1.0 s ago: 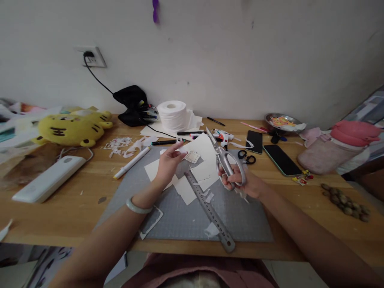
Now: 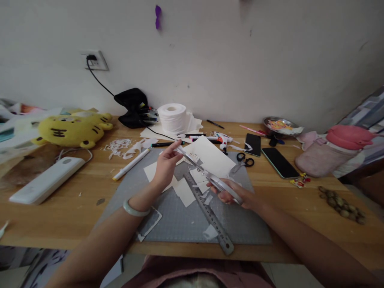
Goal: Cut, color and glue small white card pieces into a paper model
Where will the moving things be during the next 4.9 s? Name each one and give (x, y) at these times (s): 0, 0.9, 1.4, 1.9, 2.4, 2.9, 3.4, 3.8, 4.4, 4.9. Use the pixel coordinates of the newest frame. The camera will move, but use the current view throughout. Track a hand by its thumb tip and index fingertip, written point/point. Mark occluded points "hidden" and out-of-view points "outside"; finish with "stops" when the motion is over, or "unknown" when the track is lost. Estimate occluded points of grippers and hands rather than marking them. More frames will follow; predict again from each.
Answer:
left hand: (184, 155)/(182, 141) (184, 156)/(182, 140) (182, 155)/(181, 140) (180, 154)/(179, 140) (176, 151)/(174, 140) (179, 151)/(174, 139) (184, 154)/(178, 140) stops
right hand: (213, 187)/(208, 188) (215, 200)/(207, 189) (215, 200)/(208, 190) (214, 198)/(208, 190) (213, 188)/(208, 190) (213, 192)/(209, 191) (213, 191)/(209, 190) (213, 192)/(208, 189) (213, 190)/(208, 190) (214, 199)/(209, 191)

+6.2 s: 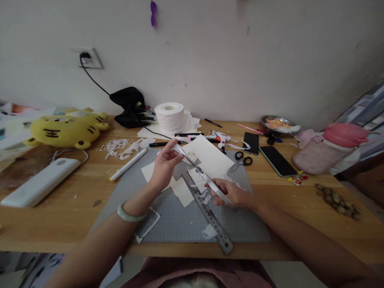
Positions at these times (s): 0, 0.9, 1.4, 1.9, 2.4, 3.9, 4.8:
small white paper piece: (178, 150) (179, 151) (172, 146) (169, 143) (168, 144) (173, 161) (167, 143)
left hand: (184, 156)/(180, 139) (186, 157)/(181, 140) (178, 154)/(174, 137) (174, 150)/(169, 135) (172, 147)/(169, 136) (178, 167)/(185, 149) (171, 148)/(170, 134)
right hand: (211, 207)/(207, 192) (209, 204)/(208, 192) (212, 187)/(206, 188) (213, 185)/(206, 189) (215, 185)/(206, 187) (215, 191)/(208, 192) (216, 187)/(208, 188)

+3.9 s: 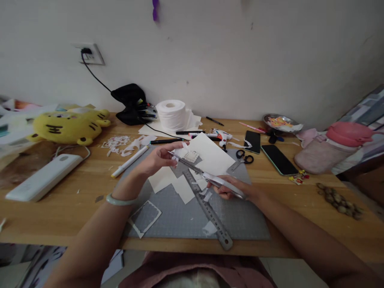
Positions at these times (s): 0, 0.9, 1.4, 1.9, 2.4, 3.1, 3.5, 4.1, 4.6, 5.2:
small white paper piece: (175, 158) (169, 141) (171, 141) (175, 145) (179, 147) (179, 148) (174, 144) (168, 142) (172, 144) (173, 158)
left hand: (179, 164)/(186, 146) (172, 145)/(171, 131) (175, 148)/(172, 133) (179, 150)/(177, 135) (185, 154)/(181, 138) (185, 154)/(181, 136) (180, 151)/(175, 133) (174, 144)/(167, 131) (179, 151)/(176, 133) (177, 163)/(185, 143)
right hand: (216, 188)/(209, 189) (217, 184)/(209, 185) (217, 181)/(209, 186) (217, 181)/(209, 185) (214, 180)/(209, 186) (212, 186)/(209, 187) (221, 181)/(209, 184) (220, 178)/(211, 184) (221, 180)/(209, 184) (216, 187)/(209, 189)

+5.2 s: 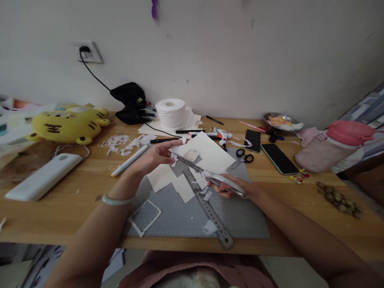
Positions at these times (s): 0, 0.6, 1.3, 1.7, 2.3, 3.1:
large silver scissors: (207, 174) (207, 174) (205, 175) (205, 175) (205, 178) (224, 166)
small white paper piece: (173, 158) (173, 159) (173, 161) (173, 162) (174, 165) (178, 165)
left hand: (177, 162)/(185, 143) (177, 163)/(186, 144) (177, 165)/(187, 147) (176, 166)/(188, 147) (177, 170)/(188, 151) (179, 169)/(190, 150)
right hand: (216, 186)/(209, 188) (217, 188)/(210, 189) (218, 191)/(209, 189) (220, 193)/(209, 190) (212, 187)/(211, 191) (232, 179)/(228, 179)

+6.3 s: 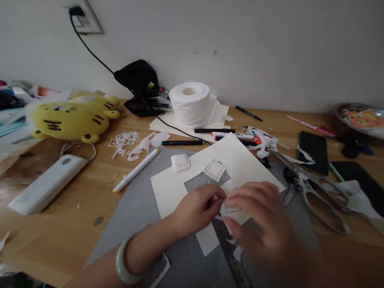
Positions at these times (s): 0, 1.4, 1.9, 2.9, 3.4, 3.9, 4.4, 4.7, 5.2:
small white paper piece: (223, 209) (224, 211) (224, 213) (223, 212) (222, 207) (225, 205) (227, 204) (228, 197) (225, 195)
folded white tissue pad: (181, 162) (181, 162) (181, 162) (181, 162) (181, 162) (181, 162) (178, 160) (203, 178) (215, 192)
left hand: (220, 202)/(225, 204) (219, 206)/(224, 211) (219, 206)/(225, 213) (218, 208)/(224, 213) (219, 205)/(223, 203) (177, 158)/(174, 149) (182, 164)/(174, 159) (202, 176)/(197, 170) (217, 192)/(220, 181)

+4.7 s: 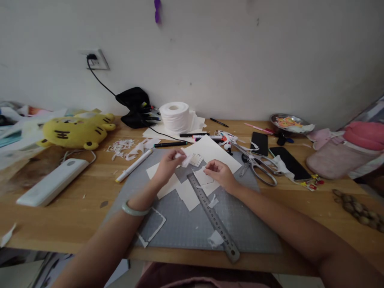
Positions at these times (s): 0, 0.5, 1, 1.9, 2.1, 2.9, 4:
folded white tissue pad: (186, 158) (196, 168) (197, 169) (197, 170) (197, 170) (196, 169) (194, 166)
left hand: (185, 156)/(182, 155) (196, 168)/(199, 163) (198, 169)/(197, 166) (198, 168)/(200, 166) (197, 168)/(199, 167) (194, 166)/(197, 164) (195, 169)/(189, 172)
right hand: (203, 170)/(206, 169) (202, 171)/(203, 171) (203, 171)/(203, 169) (200, 171)/(201, 167) (200, 172)/(200, 168) (200, 172)/(199, 166) (202, 171)/(200, 170)

